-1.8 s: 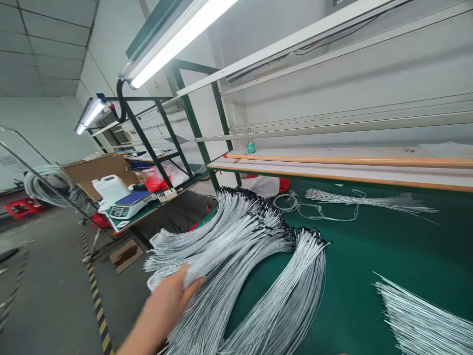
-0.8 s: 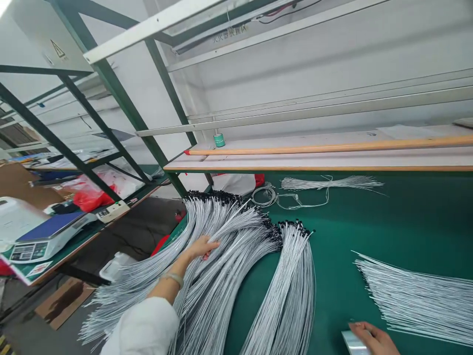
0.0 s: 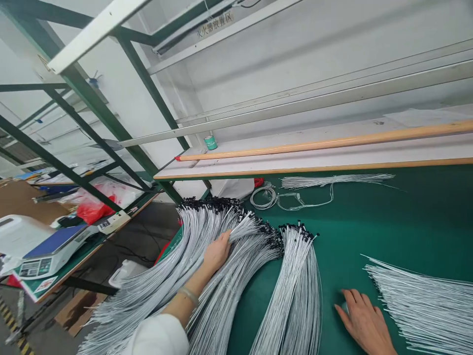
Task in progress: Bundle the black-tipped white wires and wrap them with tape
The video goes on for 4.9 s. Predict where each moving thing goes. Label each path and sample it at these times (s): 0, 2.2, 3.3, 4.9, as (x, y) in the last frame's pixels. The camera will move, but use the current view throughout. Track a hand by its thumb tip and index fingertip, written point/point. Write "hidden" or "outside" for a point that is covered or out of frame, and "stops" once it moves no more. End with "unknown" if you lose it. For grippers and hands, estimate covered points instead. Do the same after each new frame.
long bundle of black-tipped white wires: (207, 264) (245, 224) stops
bunch of black-tipped white wires: (285, 286) (274, 280) (271, 274) (287, 274)
left hand: (228, 242)/(232, 231) (287, 260)/(287, 259) (286, 262)/(285, 257) unknown
right hand: (339, 301)/(340, 294) (344, 288)/(337, 271) (296, 269)/(293, 259) (291, 247)/(292, 243)

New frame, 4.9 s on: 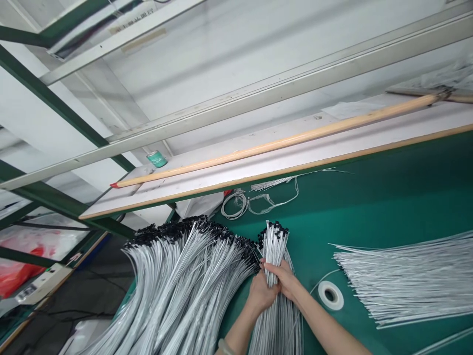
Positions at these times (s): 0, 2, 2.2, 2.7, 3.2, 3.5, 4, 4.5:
bunch of black-tipped white wires: (271, 286) (275, 295) (277, 294) (275, 286) (283, 283) (282, 285) (275, 291) (255, 301)
right hand: (264, 264)/(265, 257) (266, 272)/(268, 264) (264, 272)/(265, 263) (309, 265)/(315, 265) unknown

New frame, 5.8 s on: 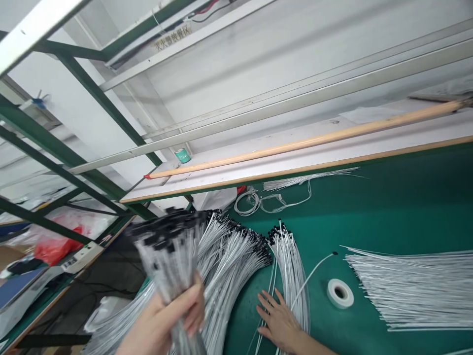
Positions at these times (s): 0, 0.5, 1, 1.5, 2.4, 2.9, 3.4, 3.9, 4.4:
bunch of black-tipped white wires: (181, 316) (230, 293) (270, 274) (303, 259) (329, 278) (329, 278) (328, 277) (329, 277) (322, 273)
thin bunch of black-tipped white wires: (294, 291) (295, 295) (292, 294) (287, 245) stops
right hand: (258, 333)/(252, 309) (262, 334)/(255, 308) (270, 336)/(264, 325) (293, 280)/(282, 264) (364, 241)/(357, 234) (354, 229)/(354, 237) (363, 220)/(356, 231) (350, 238)/(347, 241) (345, 237)/(341, 239)

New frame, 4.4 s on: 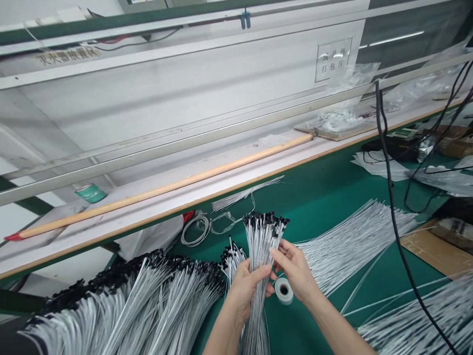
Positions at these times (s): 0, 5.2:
bunch of black-tipped white wires: (259, 291) (298, 278)
left hand: (273, 263)/(271, 265) (309, 273)/(308, 285)
right hand: (270, 248)/(270, 250) (323, 271)/(309, 259)

